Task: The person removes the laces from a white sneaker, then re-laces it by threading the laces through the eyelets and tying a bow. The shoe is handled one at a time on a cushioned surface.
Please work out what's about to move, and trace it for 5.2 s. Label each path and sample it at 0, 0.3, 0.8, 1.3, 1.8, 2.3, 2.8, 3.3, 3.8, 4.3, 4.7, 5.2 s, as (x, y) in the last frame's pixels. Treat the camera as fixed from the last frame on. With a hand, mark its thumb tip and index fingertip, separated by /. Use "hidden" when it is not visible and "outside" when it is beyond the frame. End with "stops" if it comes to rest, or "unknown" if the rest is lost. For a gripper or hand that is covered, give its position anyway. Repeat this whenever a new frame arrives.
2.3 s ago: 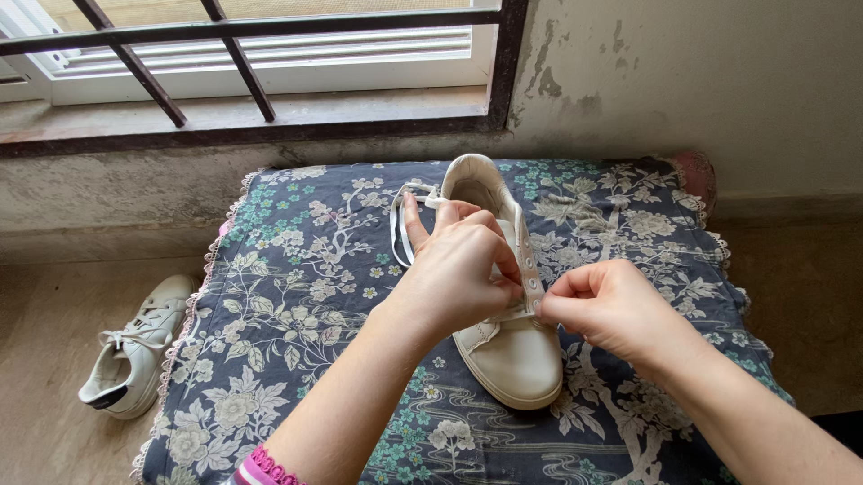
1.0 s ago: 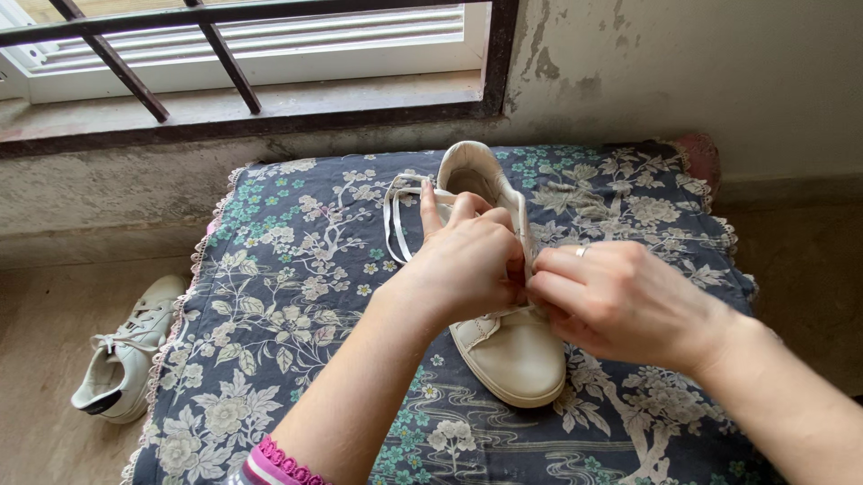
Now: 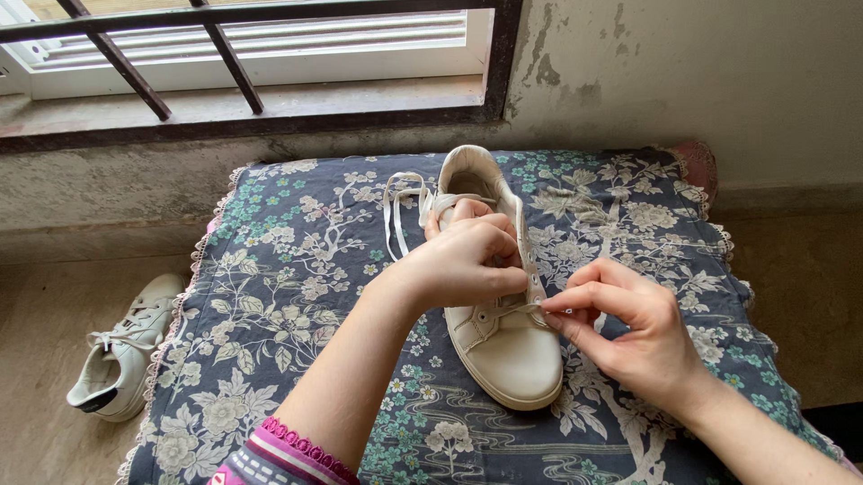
white shoelace: (409, 202) (408, 203) (410, 202) (410, 201) (410, 201) (413, 202) (508, 287) (502, 290) (495, 281) (483, 248) (541, 207) (596, 189)
left hand: (518, 286)/(506, 277) (513, 300)/(509, 277) (505, 301)/(511, 274) (508, 297)/(510, 277) (508, 294)/(496, 277) (508, 280)/(494, 268) (494, 259)/(498, 220) (476, 272)/(477, 259) (480, 268)/(469, 225) (469, 278)/(469, 242) (483, 275)/(480, 252) (315, 130)/(350, 177)
right hand: (552, 321)/(548, 306) (547, 320)/(540, 300) (542, 321)/(541, 300) (543, 306)/(548, 290) (557, 325)/(546, 306) (559, 323)/(546, 303) (550, 284)/(517, 242) (544, 282)/(525, 252) (513, 289)/(518, 262) (503, 239)/(503, 242) (637, 171)/(610, 198) (758, 134)/(729, 165)

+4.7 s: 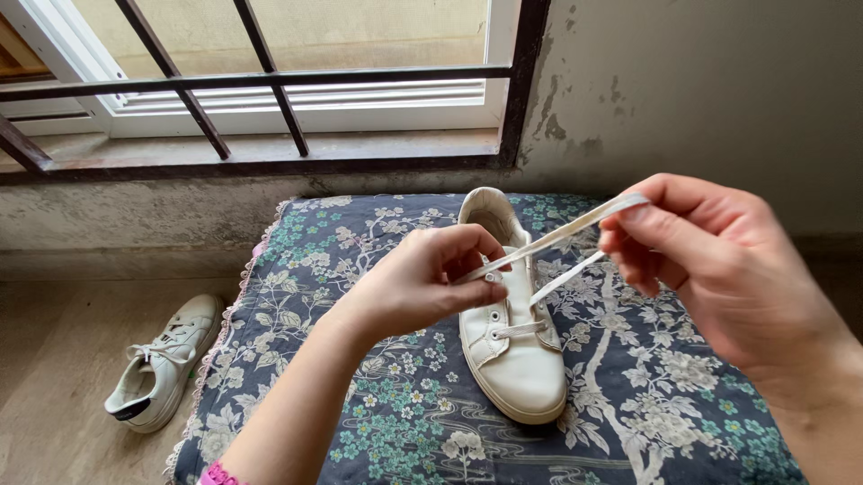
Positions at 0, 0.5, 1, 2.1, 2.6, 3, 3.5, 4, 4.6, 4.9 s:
white shoelace: (553, 238) (599, 224) (582, 234) (583, 201) (574, 292) (554, 246) (551, 282) (557, 287) (556, 306) (541, 287)
left hand: (502, 297)/(499, 277) (363, 172)/(389, 210) (502, 304)/(486, 288) (554, 321)/(597, 300) (611, 322)/(606, 295) (484, 248)/(485, 279) (468, 288)/(461, 319) (484, 285)/(485, 312) (494, 283)/(513, 250) (484, 297)/(498, 269)
right hand: (634, 209)/(612, 231) (737, 180)/(715, 204) (684, 202)/(663, 211) (671, 173)/(622, 190) (606, 159)/(559, 171) (774, 114)/(731, 139) (741, 178)/(712, 185) (748, 189)/(721, 195) (593, 262)/(583, 256) (530, 315)/(523, 303)

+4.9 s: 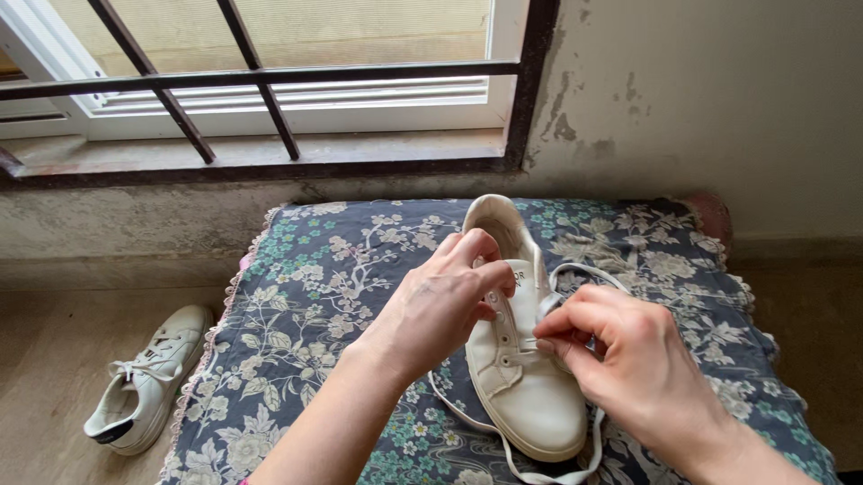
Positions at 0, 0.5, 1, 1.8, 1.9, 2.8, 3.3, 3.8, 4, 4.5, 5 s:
white shoelace: (556, 310) (525, 353) (526, 354) (514, 333) (515, 333) (513, 333) (512, 331) (535, 341) (534, 343) (513, 335) (527, 339)
left hand: (491, 319)/(507, 289) (494, 313)/(494, 287) (514, 351)/(483, 340) (322, 254)/(322, 265) (327, 263)/(316, 269) (435, 293)/(420, 298) (391, 291)/(375, 293) (504, 338)/(478, 329) (489, 335)/(469, 329) (409, 336)/(397, 340) (495, 335)/(476, 322)
right hand: (543, 341)/(535, 327) (531, 338)/(514, 319) (519, 328)/(530, 323) (592, 294)/(590, 284) (591, 295)/(590, 285) (586, 309)/(584, 299) (582, 309)/(581, 299) (586, 308)/(582, 299) (560, 345)/(578, 337) (567, 338)/(582, 344) (565, 349)/(566, 328)

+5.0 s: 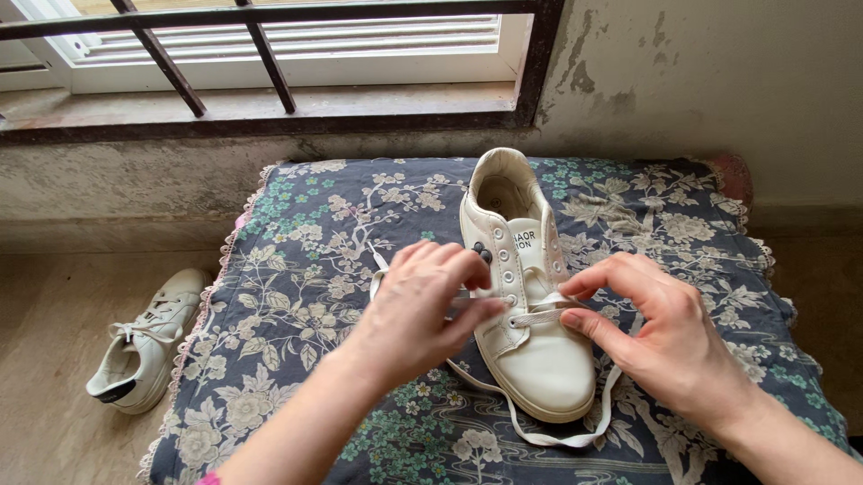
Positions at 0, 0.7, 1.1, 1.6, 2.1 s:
left hand: (498, 306)/(478, 292) (462, 289)/(449, 298) (457, 286)/(444, 298) (466, 285)/(447, 294) (471, 288)/(440, 283)
right hand: (572, 321)/(574, 299) (588, 337)/(580, 322) (588, 338)/(577, 319) (551, 272)/(550, 245) (599, 226)/(596, 227)

